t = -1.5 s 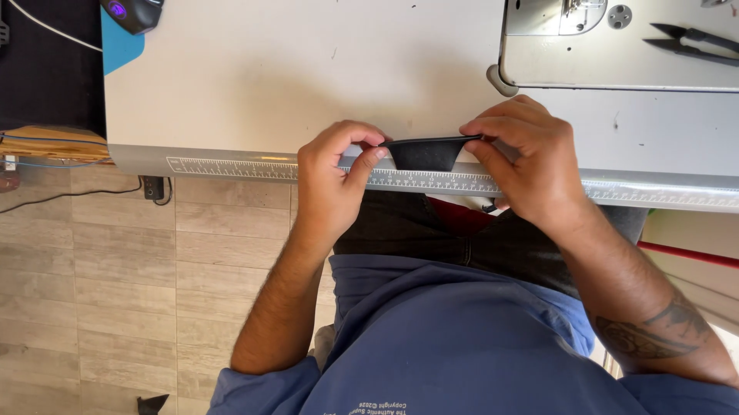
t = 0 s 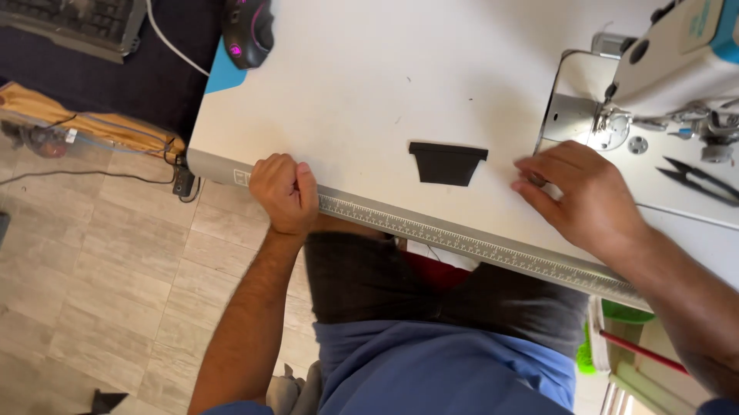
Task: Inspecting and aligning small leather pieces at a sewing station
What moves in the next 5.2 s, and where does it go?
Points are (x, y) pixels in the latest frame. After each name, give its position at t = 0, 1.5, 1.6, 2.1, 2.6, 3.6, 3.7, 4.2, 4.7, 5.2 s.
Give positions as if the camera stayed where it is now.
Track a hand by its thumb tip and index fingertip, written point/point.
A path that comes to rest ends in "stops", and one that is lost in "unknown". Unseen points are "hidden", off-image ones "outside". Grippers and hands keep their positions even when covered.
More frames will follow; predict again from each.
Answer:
black leather piece: (447, 163) (224, 227) (197, 247) (242, 265) (362, 272) (399, 312) (395, 333) (408, 381) (411, 322) (380, 307)
left hand: (298, 163)/(293, 191) outside outside/(192, 409) (234, 295)/(249, 306) (361, 296)/(370, 305) (425, 337)/(408, 312) (429, 346)/(414, 335) (437, 378)/(426, 380) (437, 353)/(417, 330) (405, 326)/(382, 306)
right hand: (512, 186)/(516, 165) (239, 195)/(249, 212) (212, 222)/(225, 234) (298, 295)/(302, 283) (390, 312)/(389, 274) (431, 329)/(441, 315) (435, 330)/(445, 326) (444, 359)/(448, 366) (446, 332)/(463, 313) (654, 201)/(697, 177)

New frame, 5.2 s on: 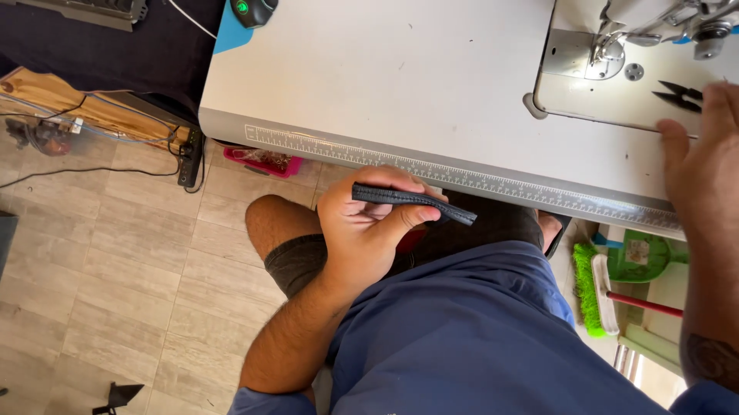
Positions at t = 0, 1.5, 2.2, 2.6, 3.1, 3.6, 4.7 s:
black leather piece: (413, 199) (408, 241) (413, 227) (413, 228) (414, 238) (419, 266) (416, 250)
black thread snips: (684, 97) (493, 226) (491, 219) (495, 220) (493, 224) (494, 246) (492, 237)
left hand: (438, 213)/(416, 193) (445, 229)/(416, 228) (445, 228)/(409, 219) (448, 230)/(412, 219) (455, 237)/(425, 224) (458, 254)/(445, 249) (465, 250)/(441, 228)
right hand: (663, 119)/(704, 87) (489, 253)/(496, 207) (492, 242)/(490, 204) (497, 240)/(498, 209) (489, 250)/(498, 207) (486, 281)/(500, 224) (486, 268)/(496, 218)

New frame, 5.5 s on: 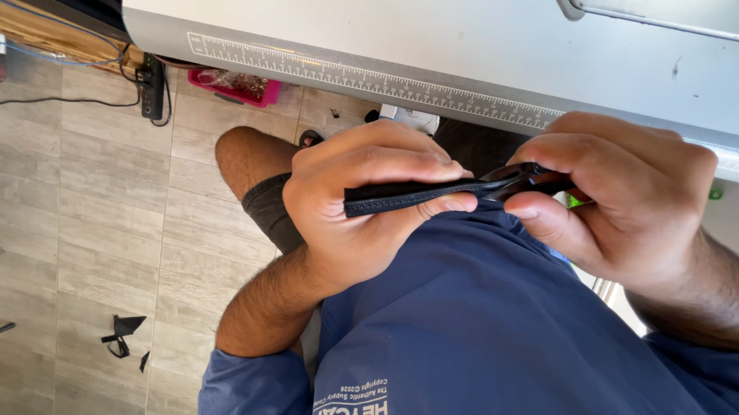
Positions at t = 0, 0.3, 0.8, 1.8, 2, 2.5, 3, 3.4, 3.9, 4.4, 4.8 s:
black leather piece: (416, 194) (427, 195) (425, 196) (440, 193) (439, 201) (432, 194) (437, 198) (443, 201) (451, 197) (447, 199) (438, 195)
black thread snips: (525, 181) (517, 181) (516, 189) (525, 179) (521, 187) (517, 183) (522, 184) (518, 191) (527, 177) (522, 195) (511, 192)
left hand: (476, 202)/(451, 171) (482, 201)/(459, 173) (481, 200)/(463, 176) (482, 190)/(473, 169) (475, 190)/(471, 177) (470, 188)/(469, 172) (472, 191)/(474, 175) (469, 188)/(480, 177) (478, 196)/(470, 173) (460, 197)/(467, 183) (449, 196)/(461, 179)
right hand: (512, 214)/(520, 157) (501, 215)/(515, 159) (501, 224)/(514, 161) (506, 221)/(527, 146) (504, 226)/(524, 150) (497, 224)/(517, 152) (504, 220)/(520, 154) (501, 228)/(523, 160) (515, 206)/(527, 148) (504, 239)/(530, 160) (491, 237)/(513, 156)

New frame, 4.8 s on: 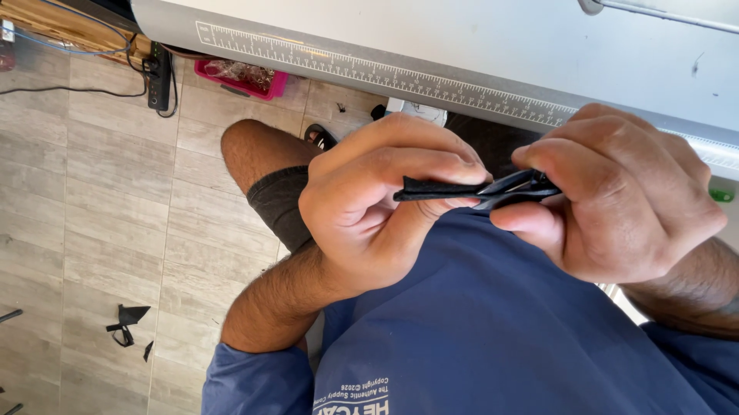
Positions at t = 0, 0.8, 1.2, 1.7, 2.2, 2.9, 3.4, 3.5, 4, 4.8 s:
black leather piece: (450, 189) (445, 183) (441, 178) (447, 180) (473, 169) (467, 149) (480, 178) (474, 137) (473, 102) (447, 107)
black thread snips: (522, 188) (511, 180) (511, 174) (506, 171) (609, 138) (610, 127) (609, 139) (609, 141) (572, 164) (572, 176)
left hand: (462, 190)/(474, 174) (456, 183)/(473, 161) (454, 177)/(472, 156) (454, 170)/(480, 155) (477, 169)/(476, 152) (458, 139)/(444, 93) (459, 160)/(462, 171) (473, 181)/(454, 173) (461, 161)/(471, 149) (468, 150)/(421, 69)
right hand: (500, 234)/(525, 152) (487, 220)/(521, 143) (486, 208)/(523, 142) (477, 217)/(514, 139) (614, 170)/(570, 137) (552, 125)/(565, 118) (552, 125)/(554, 146) (569, 124)/(554, 133) (490, 175)/(498, 158) (479, 173)/(503, 139)

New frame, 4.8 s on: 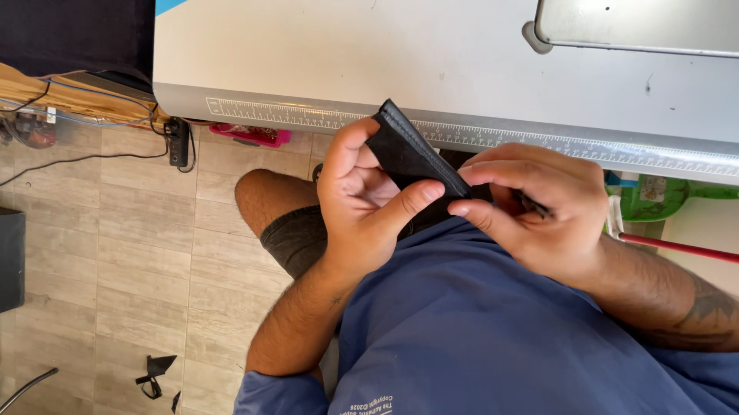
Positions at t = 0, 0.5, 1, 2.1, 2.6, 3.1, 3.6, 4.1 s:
black leather piece: (413, 156) (402, 178) (383, 190) (397, 248) (391, 245) (393, 245) (395, 242) (402, 241)
black thread snips: (529, 203) (522, 173) (487, 202) (488, 239) (486, 234) (480, 235) (483, 230) (478, 233)
left hand: (437, 189)/(386, 130) (431, 185)/(396, 133) (415, 195)/(383, 158) (419, 236)/(413, 226) (418, 237)/(409, 222) (412, 239)/(414, 221) (415, 231)/(415, 218) (418, 227)/(420, 219)
right hand: (451, 207)/(466, 177) (472, 180)/(459, 173) (479, 226)/(475, 175) (477, 264)/(487, 206) (470, 257)/(487, 204) (462, 257)/(486, 210) (468, 250)/(486, 208) (460, 254)/(484, 210)

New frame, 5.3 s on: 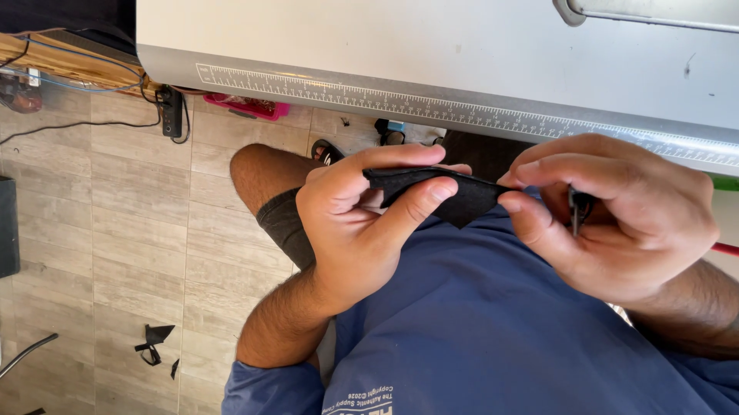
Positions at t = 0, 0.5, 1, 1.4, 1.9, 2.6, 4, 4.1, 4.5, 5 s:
black leather piece: (445, 190) (461, 197) (446, 190) (446, 198) (452, 208) (459, 210) (456, 220) (457, 221) (459, 223) (462, 225)
black thread snips: (578, 205) (536, 179) (497, 190) (499, 194) (503, 204) (503, 196) (496, 214) (489, 211) stops
left hand: (450, 181)/(435, 158) (457, 189)/(427, 104) (460, 202)/(436, 144) (448, 201)/(428, 156) (450, 210)/(438, 170) (436, 204)/(448, 185) (447, 216)/(458, 200) (447, 216)/(459, 198) (452, 214)/(464, 197) (449, 219)/(466, 201)
right hand: (497, 195)/(524, 170) (533, 200)/(495, 145) (481, 211)/(484, 162) (482, 213)/(488, 168) (487, 226)/(493, 175) (491, 221)/(497, 167) (484, 240)/(497, 178) (478, 239)/(491, 178) (471, 240)/(485, 176) (481, 238)/(492, 187)

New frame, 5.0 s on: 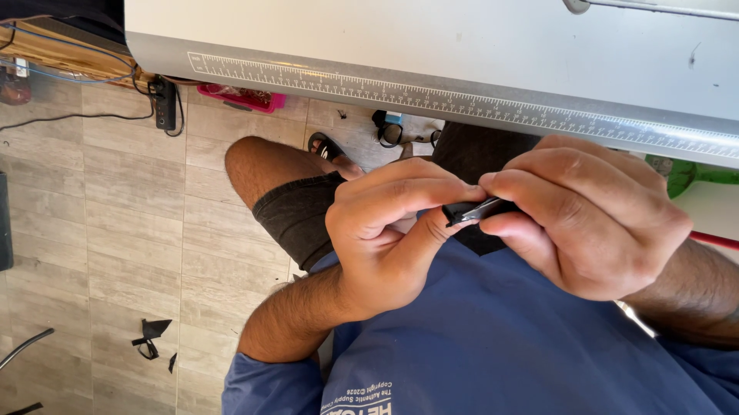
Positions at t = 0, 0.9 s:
black leather piece: (465, 219) (468, 194)
black thread snips: (492, 209) (592, 189)
left hand: (452, 212)/(469, 194) (423, 188)/(432, 158)
right hand: (484, 232)/(495, 180) (519, 200)/(533, 165)

